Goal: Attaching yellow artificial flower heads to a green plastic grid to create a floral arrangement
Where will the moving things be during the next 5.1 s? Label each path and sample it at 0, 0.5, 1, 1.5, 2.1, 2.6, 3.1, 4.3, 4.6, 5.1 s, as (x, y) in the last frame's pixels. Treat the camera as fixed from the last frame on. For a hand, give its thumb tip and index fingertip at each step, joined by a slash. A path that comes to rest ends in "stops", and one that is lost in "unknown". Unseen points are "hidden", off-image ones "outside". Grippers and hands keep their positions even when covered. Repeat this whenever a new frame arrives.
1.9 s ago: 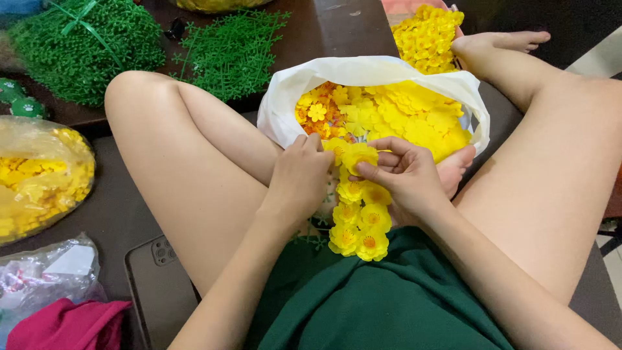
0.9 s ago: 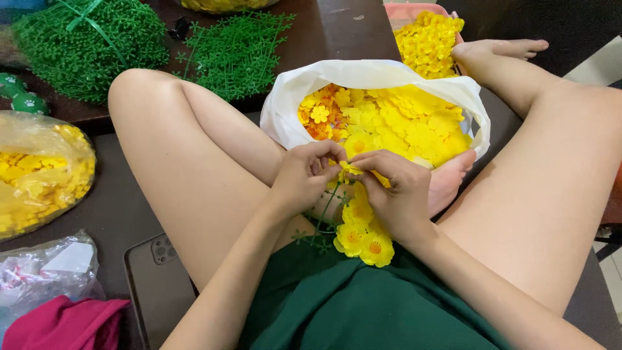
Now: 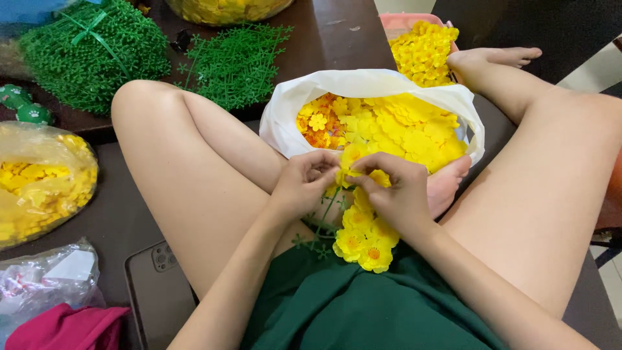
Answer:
yellow artificial flower head: (348, 175) (347, 177) (324, 170) stops
yellow artificial flower head: hidden hidden hidden hidden (372, 142) (379, 137) (370, 140) (414, 138) (400, 140) (400, 128)
left hand: (340, 170)/(344, 163) (346, 177)/(342, 173) (301, 134)/(296, 140) (320, 120)/(313, 118) (323, 113)/(323, 125) (345, 98)/(342, 108) (365, 127)/(366, 126) (393, 126)/(385, 113) (381, 115)/(384, 111) (395, 123)/(400, 114)
right hand: (354, 175)/(353, 169) (359, 181)/(360, 173) (356, 128)/(350, 124) (338, 127)/(342, 122) (369, 151)/(368, 135) (372, 142)/(376, 131) (368, 139)/(381, 137) (412, 135)/(420, 127) (400, 140)/(411, 121) (394, 138)/(409, 126)

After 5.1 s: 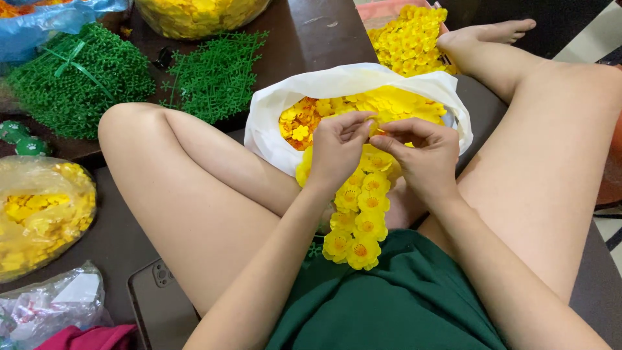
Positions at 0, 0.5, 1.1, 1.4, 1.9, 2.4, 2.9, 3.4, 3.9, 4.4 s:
yellow artificial flower head: (375, 126) (384, 125) (457, 124) (421, 126) (413, 134) (419, 130) (379, 144) (379, 143) (383, 136) (377, 137)
left hand: (369, 121)/(374, 111) (372, 127)/(384, 115) (421, 138)/(430, 110) (407, 106)/(407, 107) (416, 140)/(419, 129) (423, 138)/(428, 128) (373, 132)/(371, 124) (368, 132)/(373, 123) (368, 133)/(375, 127) (361, 130)/(368, 120)
right hand: (369, 137)/(384, 123) (377, 129)/(393, 122) (459, 120)/(460, 113) (414, 130)/(429, 115) (406, 135)/(422, 119) (417, 127)/(428, 117) (374, 148)/(388, 135) (378, 145)/(389, 137) (384, 132)/(394, 134) (371, 139)/(378, 121)

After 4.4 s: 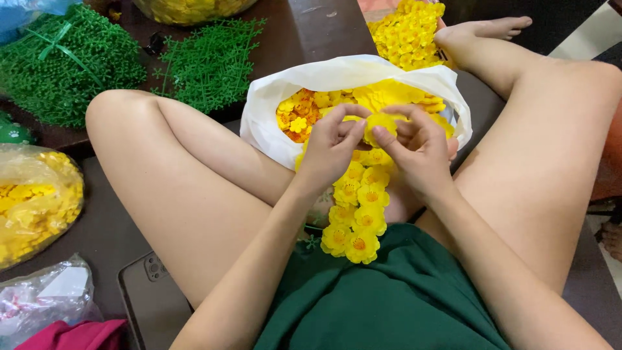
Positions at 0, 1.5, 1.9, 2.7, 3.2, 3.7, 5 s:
green plastic grid with yellow flowers: (348, 194) (330, 188) (330, 190) (328, 192) (328, 192) (330, 195) (324, 190)
yellow artificial flower head: (379, 128) (317, 168) (318, 169) (318, 169) (319, 168) (318, 172) (286, 199)
left hand: (362, 121)/(369, 112) (311, 155)/(307, 147) (312, 156)/(310, 148) (315, 156)/(315, 150) (317, 160)/(315, 155) (311, 173)/(308, 166) (301, 115)/(297, 115)
right hand: (373, 131)/(381, 112) (322, 171)/(320, 161) (317, 171)/(320, 166) (318, 168)/(318, 167) (320, 168)/(316, 170) (317, 173)/(321, 161) (347, 125)/(343, 106)

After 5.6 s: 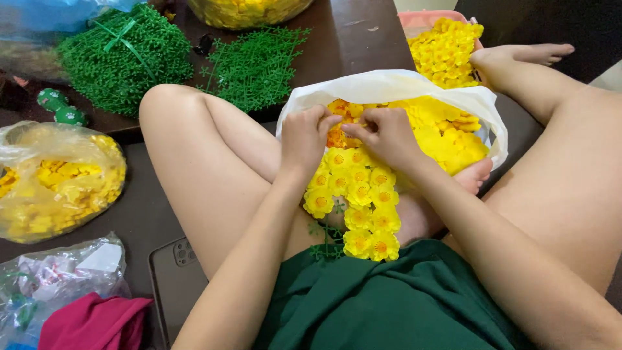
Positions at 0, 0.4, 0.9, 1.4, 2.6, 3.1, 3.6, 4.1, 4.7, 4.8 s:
yellow artificial flower head: hidden hidden (375, 127) (370, 142) (390, 139) (429, 119) (396, 126) (375, 132) (384, 125) (409, 122)
left hand: (342, 114)/(332, 122) (344, 110)/(339, 115) (351, 116)/(355, 111) (362, 129)/(366, 124) (361, 127)/(361, 130) (362, 145)/(364, 130) (364, 121)/(366, 118) (372, 124)/(374, 118) (375, 114)/(381, 113) (376, 122)/(378, 119)
right hand: (347, 127)/(362, 132) (363, 130)/(361, 128) (366, 135)/(372, 122) (374, 141)/(376, 134) (394, 134)/(399, 123) (433, 108)/(437, 107) (396, 125)/(405, 112) (376, 135)/(381, 125) (388, 128)/(394, 119) (399, 122)/(406, 113)

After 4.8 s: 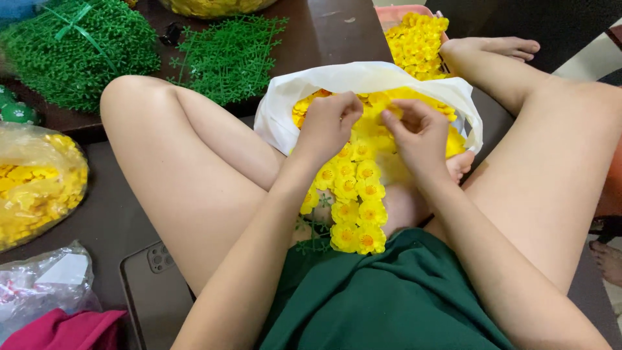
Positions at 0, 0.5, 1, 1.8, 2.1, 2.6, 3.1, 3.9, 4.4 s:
yellow artificial flower head: (391, 113) (404, 109) (388, 115) (391, 129) (387, 134) (401, 120) (391, 118) (393, 116) (409, 107)
left hand: (358, 114)/(360, 110) (371, 152)/(370, 132) (370, 140)/(367, 118) (362, 139)/(361, 131) (358, 137)/(356, 127) (371, 132)/(369, 127) (369, 121)/(366, 128) (375, 129)/(382, 110) (362, 117)/(361, 109)
right hand: (381, 113)/(387, 103) (401, 108)/(403, 102) (380, 117)/(386, 109) (380, 147)/(391, 119) (384, 148)/(386, 124) (385, 124)/(403, 105) (374, 126)/(397, 105) (394, 116)/(413, 101) (399, 106)/(419, 92)

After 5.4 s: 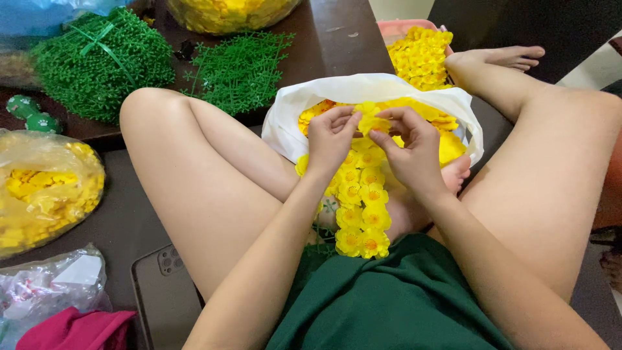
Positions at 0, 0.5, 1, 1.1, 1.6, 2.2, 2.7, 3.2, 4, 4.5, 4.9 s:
green plastic grid with yellow flowers: (349, 195) (349, 195) (349, 195) (349, 195) (349, 195) (345, 194) (323, 161) (334, 165) (339, 167) stops
yellow artificial flower head: (371, 119) (372, 126) (378, 123) (378, 123) (386, 122) (372, 133) (365, 132) (353, 144) (348, 149) (349, 146) (352, 145)
left hand: (360, 113)/(358, 109) (366, 116)/(369, 112) (368, 120)/(374, 113) (368, 120)/(373, 113) (373, 118)/(380, 113) (325, 218)/(298, 204) (305, 152)/(283, 146) (328, 145)/(331, 156) (332, 150)/(330, 144) (334, 151)/(329, 147) (341, 149)/(341, 145)
right hand: (372, 131)/(379, 116) (374, 130)/(381, 125) (374, 130)/(386, 123) (375, 131)/(387, 122) (370, 133)/(385, 108) (368, 135)/(378, 123) (359, 136)/(366, 123) (353, 140)/(358, 142) (344, 151)/(351, 145) (348, 150)/(356, 145) (350, 148)/(358, 144)

